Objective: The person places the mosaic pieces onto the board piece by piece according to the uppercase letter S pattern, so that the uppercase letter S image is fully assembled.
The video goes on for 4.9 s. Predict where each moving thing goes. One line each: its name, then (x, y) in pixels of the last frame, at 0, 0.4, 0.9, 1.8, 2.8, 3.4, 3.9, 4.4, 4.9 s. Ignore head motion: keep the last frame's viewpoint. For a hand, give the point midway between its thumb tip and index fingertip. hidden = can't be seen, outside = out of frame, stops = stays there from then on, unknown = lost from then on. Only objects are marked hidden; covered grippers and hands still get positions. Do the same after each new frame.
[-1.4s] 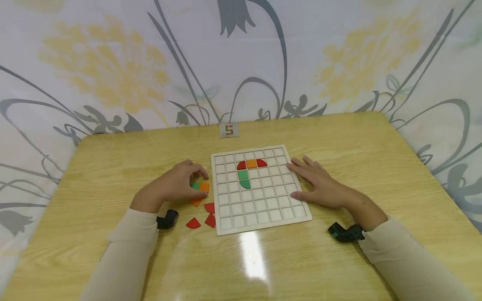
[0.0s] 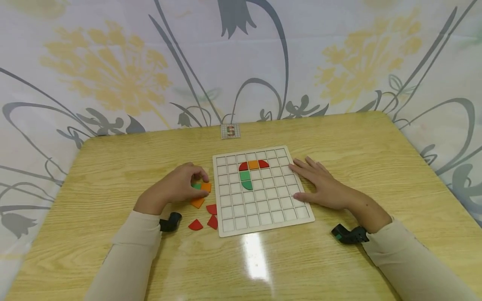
orange square tile: (206, 187) (206, 186) (207, 187) (207, 181) (241, 175) (255, 172) (258, 175) (256, 180) (257, 181)
left hand: (210, 189) (210, 188) (210, 188) (212, 184) (246, 177) (259, 174) (261, 177) (259, 181) (260, 183)

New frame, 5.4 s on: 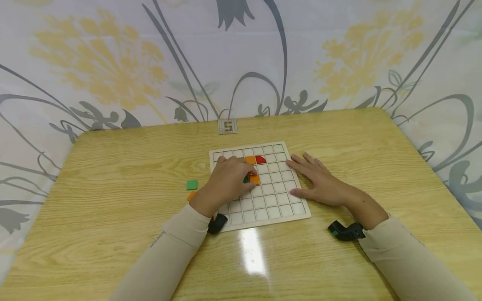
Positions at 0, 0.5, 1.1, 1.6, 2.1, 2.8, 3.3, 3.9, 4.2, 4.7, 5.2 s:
left hand: (258, 182) (258, 181) (260, 182) (260, 180) (259, 180) (256, 173) (232, 178) (206, 176) (196, 176) (189, 185) (192, 210)

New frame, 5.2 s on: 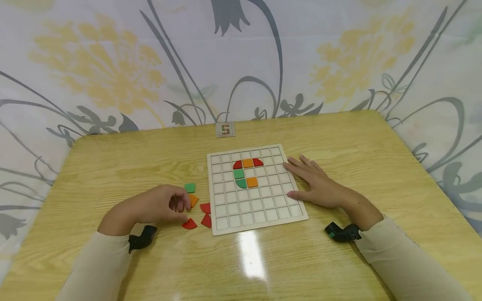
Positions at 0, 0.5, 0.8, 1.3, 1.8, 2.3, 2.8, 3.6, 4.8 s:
red quarter-circle tile: (190, 224) (192, 227) (193, 226) (195, 219) (195, 218) (195, 215) (194, 211) (193, 186) (258, 158)
left hand: (190, 214) (192, 221) (195, 222) (196, 217) (195, 217) (195, 215) (195, 211) (197, 188) (260, 162)

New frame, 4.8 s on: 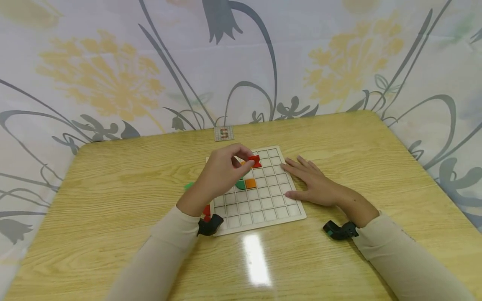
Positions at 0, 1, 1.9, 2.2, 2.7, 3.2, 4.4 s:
red quarter-circle tile: (255, 159) (254, 155) (259, 166) (262, 171) (262, 177) (262, 181) (261, 182)
left hand: (257, 163) (261, 154) (262, 166) (263, 170) (264, 175) (264, 179) (264, 182)

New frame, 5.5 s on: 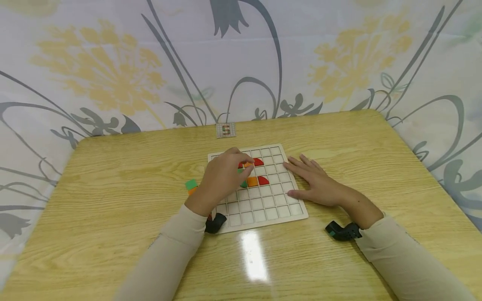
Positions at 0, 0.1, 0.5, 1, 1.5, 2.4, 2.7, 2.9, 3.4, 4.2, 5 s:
left hand: (255, 167) (250, 166) (226, 169) (222, 181) (214, 184) (201, 184) (199, 184) stops

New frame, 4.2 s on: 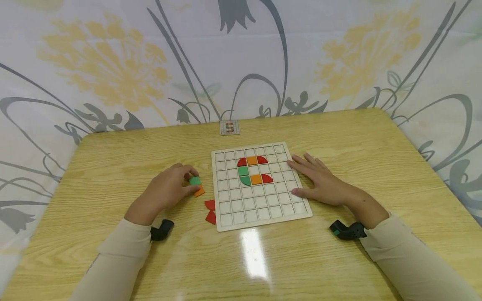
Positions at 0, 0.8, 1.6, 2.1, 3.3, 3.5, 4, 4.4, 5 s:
green square tile: (195, 181) (194, 181) (191, 179) (191, 180) (252, 174) (258, 172) (272, 168) (271, 178) (270, 188)
left hand: (201, 183) (201, 182) (197, 181) (198, 180) (254, 175) (260, 174) (273, 169) (273, 177) (272, 188)

